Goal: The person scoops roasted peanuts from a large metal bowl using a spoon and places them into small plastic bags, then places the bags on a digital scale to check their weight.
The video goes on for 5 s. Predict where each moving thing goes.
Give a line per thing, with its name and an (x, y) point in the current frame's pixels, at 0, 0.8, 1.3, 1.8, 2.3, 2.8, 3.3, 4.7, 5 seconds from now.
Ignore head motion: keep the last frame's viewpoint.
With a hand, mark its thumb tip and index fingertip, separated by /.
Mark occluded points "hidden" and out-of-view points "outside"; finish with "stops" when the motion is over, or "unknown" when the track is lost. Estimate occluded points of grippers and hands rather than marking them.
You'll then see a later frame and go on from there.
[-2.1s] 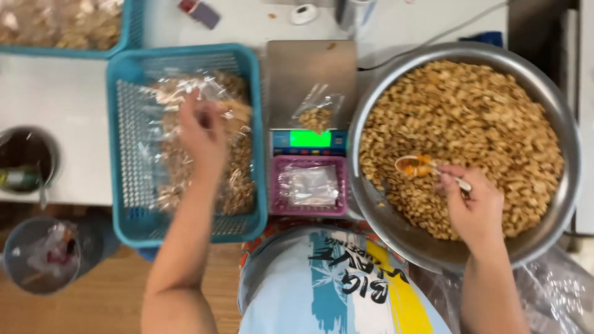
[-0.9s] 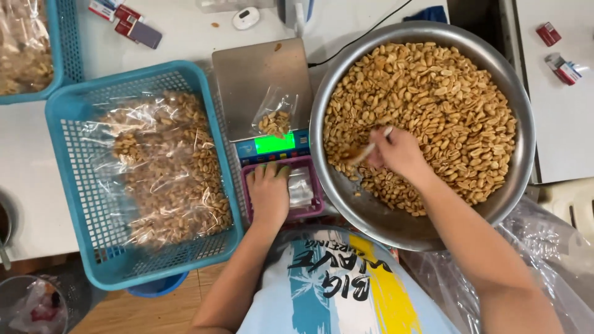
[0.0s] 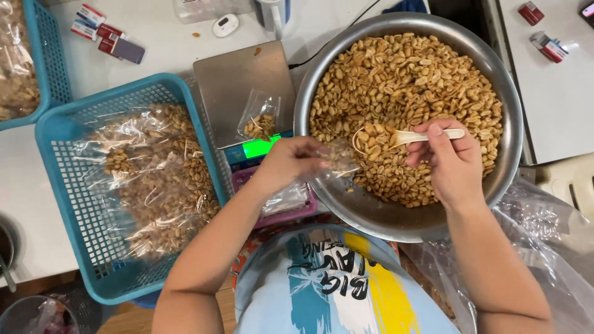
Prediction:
white plastic spoon: (397, 138) (385, 139) (343, 150) (343, 150) (339, 147) (345, 141) (387, 139) (344, 159) (351, 157)
small clear peanut bag: (260, 119) (263, 104) (237, 95) (235, 110) (253, 137) (240, 136) (346, 156) (257, 116) (257, 116)
small clear peanut bag: (338, 160) (267, 124) (258, 122) (258, 122) (258, 122) (258, 122) (258, 122) (238, 114) (231, 119)
left hand: (327, 167)/(328, 148) (260, 106)/(261, 109) (225, 91)/(224, 87) (251, 128)/(229, 99) (274, 152)/(254, 118) (259, 151)/(234, 119) (349, 180)/(350, 141) (260, 131)/(227, 92) (256, 133)/(231, 99)
right hand: (436, 123)/(420, 127) (397, 138)/(392, 135) (351, 148)/(349, 148) (363, 140)/(354, 143) (347, 145)/(345, 144) (370, 129)/(359, 132) (405, 164)/(393, 157) (346, 162)/(347, 160) (370, 146)/(362, 148)

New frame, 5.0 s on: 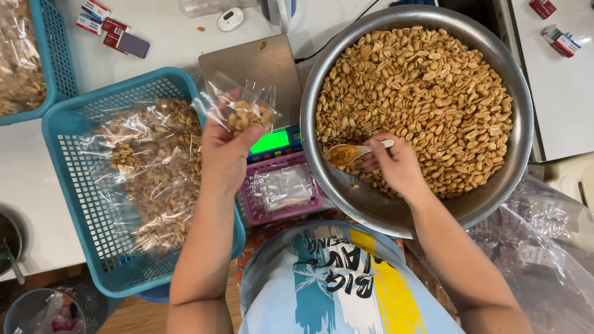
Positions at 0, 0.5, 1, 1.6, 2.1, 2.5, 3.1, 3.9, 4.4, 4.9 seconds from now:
white plastic spoon: (355, 151) (350, 153) (348, 153) (371, 155) (408, 130) (409, 126) (381, 137) (370, 147) (406, 160) (385, 165)
small clear peanut bag: (265, 107) (265, 107) (265, 107) (265, 107) (265, 107) (244, 90) (115, 153) (121, 156) (127, 149) (127, 149)
small clear peanut bag: (238, 110) (268, 133) (254, 143) (263, 149) (356, 157) (259, 109) stops
left hand: (261, 127)/(237, 93) (279, 146)/(263, 111) (268, 157)/(250, 129) (280, 160)/(257, 125) (369, 178)/(362, 141) (258, 93)/(247, 86) (129, 158)/(113, 153) (107, 181)/(92, 166) (104, 170)/(73, 166) (281, 175)/(279, 169)
right hand: (375, 141)/(367, 143) (353, 151)/(354, 149) (354, 158)/(354, 156) (397, 141)/(386, 144) (424, 162)/(420, 152) (429, 146)/(423, 142) (403, 147)/(399, 143) (386, 152)/(383, 145) (406, 153)/(416, 158) (379, 151)/(385, 163)

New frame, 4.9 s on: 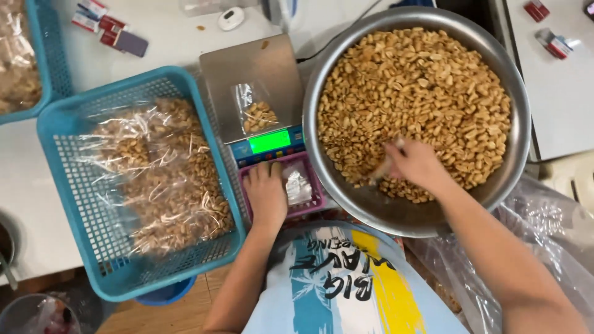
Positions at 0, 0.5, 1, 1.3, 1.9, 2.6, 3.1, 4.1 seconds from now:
white plastic spoon: (385, 165) (376, 132) (417, 134) (395, 148) (412, 130) (388, 152) (361, 135) (419, 138)
small clear peanut bag: (255, 110) (255, 110) (255, 110) (255, 110) (196, 95) (150, 137) hidden hidden
small clear peanut bag: (294, 184) (276, 170) (349, 155) (367, 154) (252, 114) stops
small clear peanut bag: hidden hidden hidden hidden hidden hidden (292, 187) (350, 154)
left hand: (280, 176)/(278, 170) (263, 169)/(262, 168) (339, 154)/(336, 158) (378, 169)/(376, 141) (200, 97)/(194, 87) (164, 138)/(146, 136) (279, 177)/(276, 172) (339, 162)/(338, 139)
right hand: (379, 151)/(385, 164) (395, 122)/(384, 126) (448, 126)/(433, 128) (416, 165)/(402, 166) (434, 149)/(428, 142) (390, 144)/(396, 151) (366, 121)/(362, 130) (456, 125)/(439, 129)

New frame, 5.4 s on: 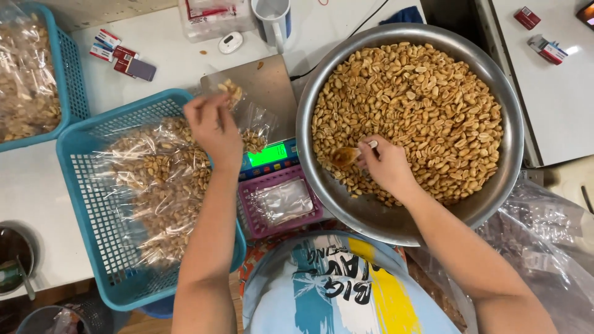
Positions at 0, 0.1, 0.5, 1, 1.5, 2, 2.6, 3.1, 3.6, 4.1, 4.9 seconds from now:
white plastic spoon: (353, 153) (352, 152) (370, 146) (406, 137) (366, 155) (351, 147) (399, 138) (388, 134) (363, 146) (382, 153) (355, 131)
small clear peanut bag: (226, 92) (232, 92) (272, 132) (362, 161) (255, 127) (256, 129) (256, 129) (256, 129) (144, 152) (149, 147) hidden
small clear peanut bag: (254, 134) (254, 134) (254, 134) (254, 134) (257, 108) (235, 103) (359, 165) (270, 134) (252, 126) stops
left hand: (221, 101)/(227, 92) (226, 101)/(167, 85) (294, 153)/(259, 111) (371, 189)/(364, 142) (261, 123)/(253, 116) (227, 102)/(213, 93) (360, 184)/(364, 147) (272, 119)/(274, 122) (155, 157)/(157, 144) (181, 160)/(161, 157) (274, 193)/(279, 190)
right hand: (360, 147)/(358, 149) (356, 145)/(355, 146) (395, 135)/(385, 137) (422, 166)/(415, 158) (369, 156)/(370, 154) (370, 136)/(364, 139) (427, 156)/(407, 156) (406, 138)/(398, 132) (378, 146)/(372, 144) (384, 149)/(393, 147) (369, 118)/(362, 122)

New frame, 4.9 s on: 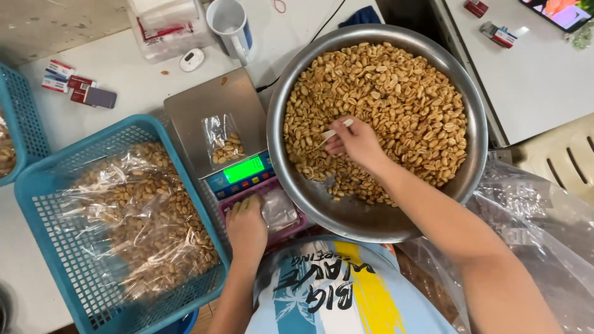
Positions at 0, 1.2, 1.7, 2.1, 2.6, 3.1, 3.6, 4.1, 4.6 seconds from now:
white plastic spoon: (327, 135) (380, 131) (329, 157) (320, 172) (364, 140) (351, 136) (340, 149) (329, 158) (360, 164)
small clear peanut bag: (224, 142) (224, 142) (198, 125) (205, 130) (310, 173) (242, 175) (133, 179) (109, 205) hidden
small clear peanut bag: (276, 208) (329, 167) (230, 142) stops
left hand: (254, 207)/(259, 203) (333, 164)/(334, 151) (205, 127)/(196, 115) (190, 133)/(186, 126) (313, 191)/(312, 158) (247, 174)/(240, 169) (145, 190)/(130, 180) (122, 217)/(99, 214) (126, 194)/(120, 196)
right hand: (338, 122)/(333, 126) (409, 158)/(393, 158) (336, 156)/(334, 153) (328, 163)/(327, 164) (390, 138)/(382, 135) (374, 151)/(369, 150) (360, 158)/(357, 155) (348, 165)/(344, 159) (357, 155)/(372, 160)

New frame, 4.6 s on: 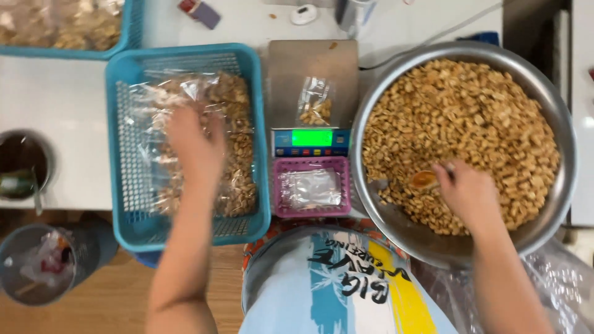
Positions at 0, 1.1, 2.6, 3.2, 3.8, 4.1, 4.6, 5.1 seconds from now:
white plastic spoon: (432, 177) (430, 155) (404, 153) (505, 153) (463, 146) (406, 166) (424, 155) (487, 158)
small clear peanut bag: (315, 106) (315, 106) (327, 72) (418, 159) (353, 112) (339, 114) stops
small clear peanut bag: hidden (359, 164) (384, 93) (384, 93) (384, 93) (337, 74) (432, 74) (466, 169)
left hand: (214, 112)/(208, 112) (337, 165)/(333, 161) (303, 74)/(261, 40) (405, 186)/(411, 138) (353, 110)/(348, 105) (318, 92)/(314, 73) (346, 108)/(328, 76) (412, 196)/(428, 163)
right hand: (435, 167)/(446, 178) (462, 146)/(447, 149) (420, 147)/(412, 150) (544, 159)/(529, 154) (480, 155)/(474, 148) (410, 159)/(410, 164) (448, 150)/(437, 150) (512, 179)/(492, 176)

